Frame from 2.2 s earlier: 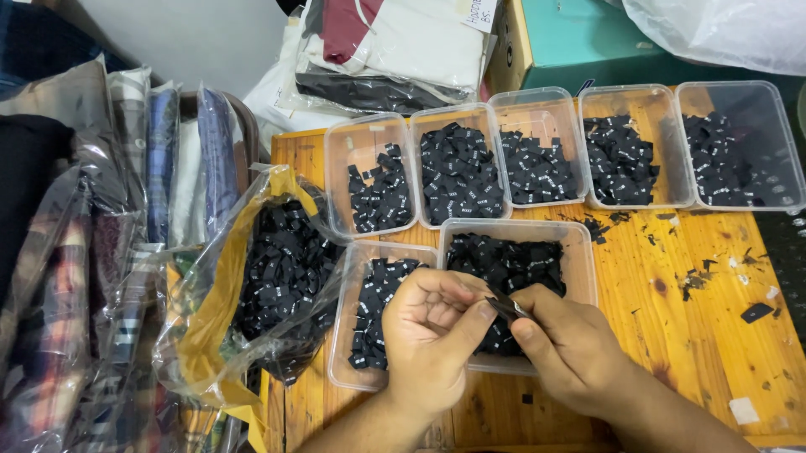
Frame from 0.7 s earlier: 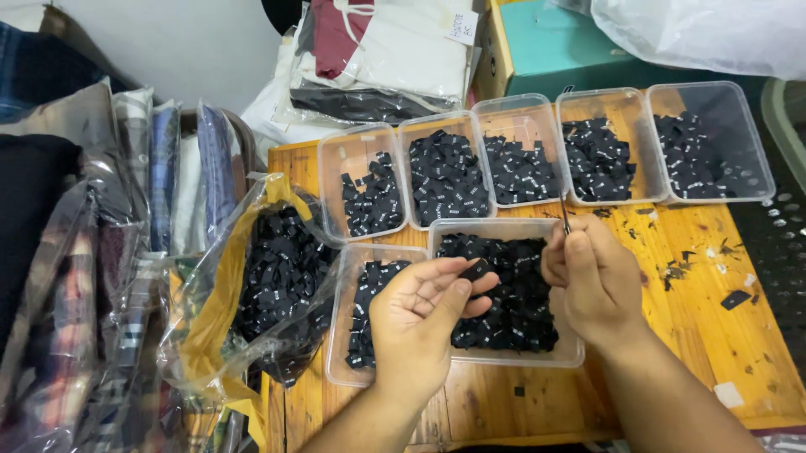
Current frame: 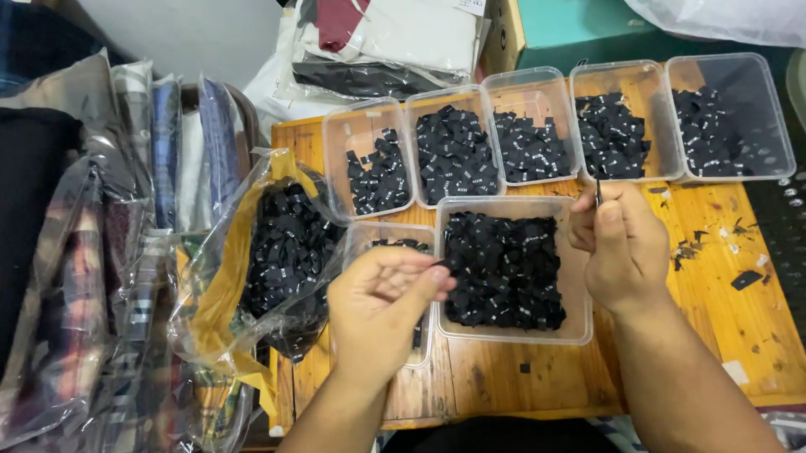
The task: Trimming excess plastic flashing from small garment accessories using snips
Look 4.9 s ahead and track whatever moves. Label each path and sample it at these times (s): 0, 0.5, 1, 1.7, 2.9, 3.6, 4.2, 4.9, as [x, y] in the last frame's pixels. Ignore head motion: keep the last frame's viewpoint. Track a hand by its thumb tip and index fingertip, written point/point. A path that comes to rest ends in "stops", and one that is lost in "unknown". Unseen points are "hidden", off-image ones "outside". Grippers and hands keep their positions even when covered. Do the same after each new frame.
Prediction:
metal thread snips: [598, 195] [581, 187] [581, 205] [575, 224] [546, 263] [545, 263] [542, 268] [549, 257]
small black size tag: hidden hidden hidden hidden [480, 269] [469, 264] [478, 292] [485, 275]
left hand: [444, 273]/[435, 261] [404, 303]/[398, 299] [515, 283]/[506, 282] [508, 277]/[517, 272] [477, 272]/[481, 260] [476, 281]/[472, 254] [475, 288]/[488, 280] [486, 283]/[485, 276]
right hand: [610, 206]/[580, 210] [596, 205]/[565, 201] [557, 209]/[562, 200] [547, 230]/[551, 222] [511, 282]/[520, 283] [514, 283]/[521, 280] [516, 287]/[514, 284] [512, 272]/[515, 276]

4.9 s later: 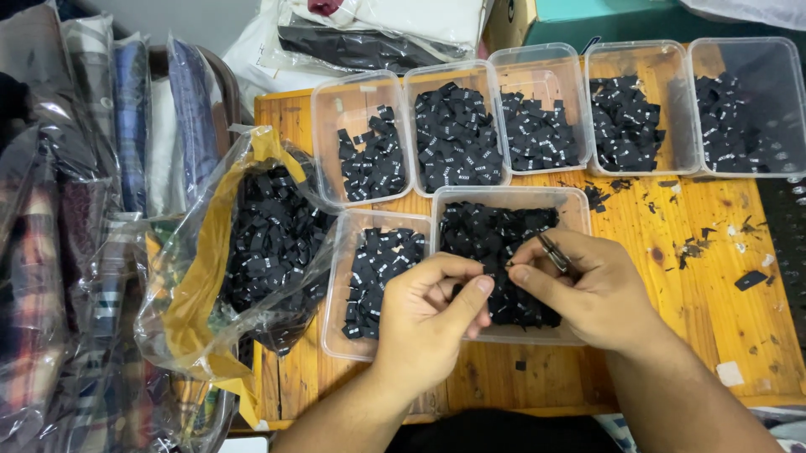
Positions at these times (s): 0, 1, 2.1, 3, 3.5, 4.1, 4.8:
metal thread snips: [555, 255] [542, 277] [513, 275] [491, 284] stops
small black size tag: [486, 274] [489, 291] [475, 264] [472, 274] stops
small black size tag: [456, 289] [450, 302] [430, 291] [434, 297] stops
left hand: [487, 284]/[486, 276] [502, 295]/[509, 285] [467, 275]/[476, 258] [466, 279]/[467, 274] stops
right hand: [515, 270]/[518, 274] [509, 297]/[520, 298] [529, 272]/[512, 307] [501, 298]/[496, 303] [497, 298]/[495, 301] stops

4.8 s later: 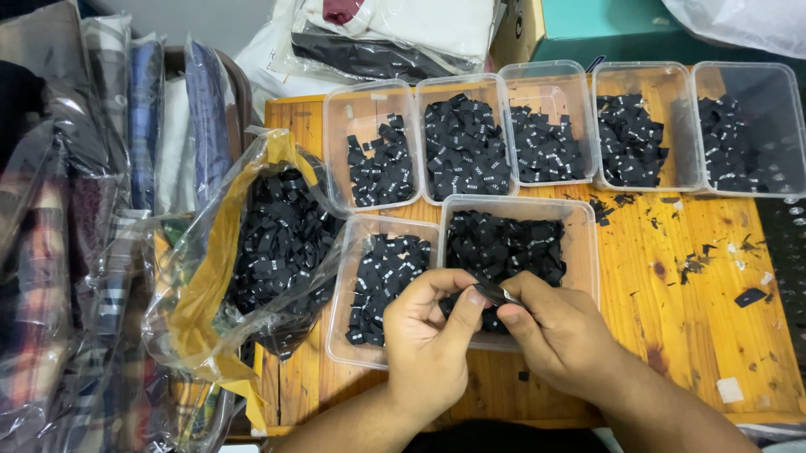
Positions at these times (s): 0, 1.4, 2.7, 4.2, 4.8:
metal thread snips: [499, 294] [501, 294] [501, 295] [547, 292] [565, 270]
small black size tag: [484, 287] [486, 286] [487, 288] [504, 299] [510, 288]
small black size tag: [447, 305] [445, 304] [446, 306] [460, 318] [458, 317]
left hand: [477, 292]/[477, 287] [479, 292]/[481, 290] [479, 292]/[480, 293] [509, 311]/[508, 279] [503, 309]/[502, 296]
right hand: [505, 312]/[505, 310] [511, 311]/[503, 310] [509, 312]/[505, 307] [519, 306]/[525, 311] [533, 282]/[538, 296]

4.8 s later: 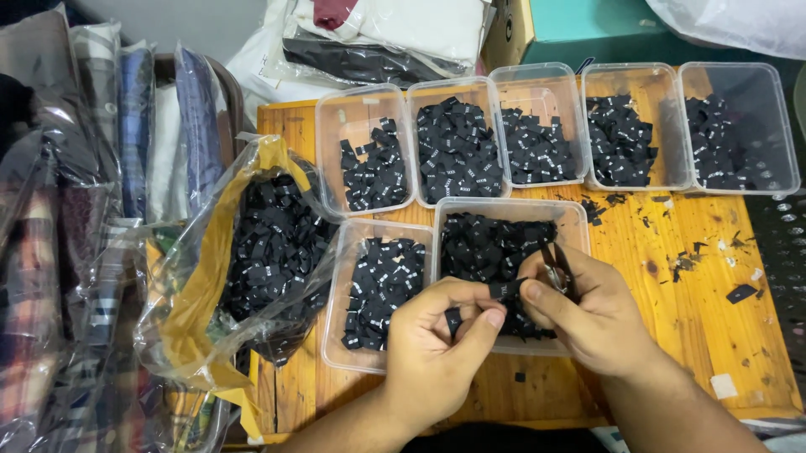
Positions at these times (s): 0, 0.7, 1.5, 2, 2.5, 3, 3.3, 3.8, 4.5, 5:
metal thread snips: [558, 271] [666, 166] [521, 313] [551, 273] [568, 257] [555, 277] [542, 283] [508, 289] [509, 301] [508, 304]
small black size tag: [452, 320] [466, 306] [476, 308] [504, 288] [511, 266] [499, 294] [491, 286] [478, 280] [473, 290] [479, 295]
left hand: [497, 311]/[495, 298] [437, 303]/[478, 263] [452, 315]/[483, 239] [500, 310]/[497, 279] [485, 301]/[487, 283] [491, 306]/[492, 286] [483, 299]/[484, 285] [464, 288]/[463, 280] [463, 293]/[462, 285] [471, 300]/[470, 291]
right hand: [526, 283]/[532, 297] [630, 174]/[647, 152] [486, 327]/[474, 286] [502, 293]/[507, 293] [529, 260]/[525, 268] [510, 296]/[513, 294] [518, 298]/[519, 287] [504, 306]/[484, 284] [502, 315]/[486, 303] [506, 322]/[483, 315]

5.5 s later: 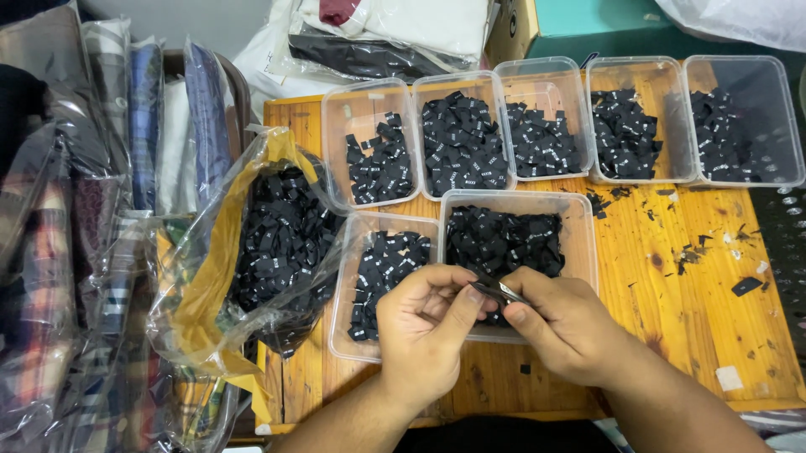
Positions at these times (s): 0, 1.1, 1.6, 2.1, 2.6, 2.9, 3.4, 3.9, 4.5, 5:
metal thread snips: [508, 294] [510, 295] [509, 295] [511, 294] [512, 294] [512, 294] [511, 292] [512, 282] [548, 252] [543, 252]
small black size tag: [485, 284] [481, 285] [482, 285] [484, 284] [485, 286] [485, 286] [485, 284] [484, 279] [482, 278] [472, 273]
right hand: [511, 310]/[490, 305] [507, 310]/[498, 306] [506, 311]/[498, 307] [508, 308]/[500, 304] [509, 308]/[501, 305] [509, 309]/[498, 305] [510, 308]/[506, 306] [520, 296]/[510, 301] [563, 268]/[550, 289] [557, 267]/[545, 290]

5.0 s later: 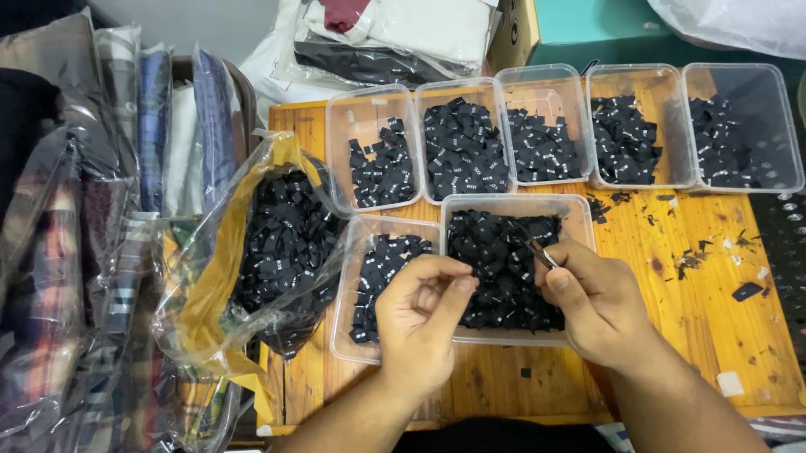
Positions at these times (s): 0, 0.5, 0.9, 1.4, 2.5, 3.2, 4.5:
metal thread snips: [543, 254] [545, 254] [541, 254] [533, 263] [528, 269] [526, 267] [522, 274]
small black size tag: [472, 274] [476, 278] [467, 278] [491, 291] hidden [486, 278] [492, 277]
left hand: [469, 281]/[466, 271] [468, 280]/[474, 260] [477, 285]/[471, 267] [501, 297]/[483, 300] [496, 293]/[463, 319] [491, 288]/[481, 263] [486, 286]/[494, 273]
right hand: [556, 269]/[545, 292] [557, 270]/[546, 291] [555, 271]/[546, 295] [544, 280]/[536, 296] [538, 286]/[527, 296] [538, 285]/[527, 294] [528, 289]/[520, 298]

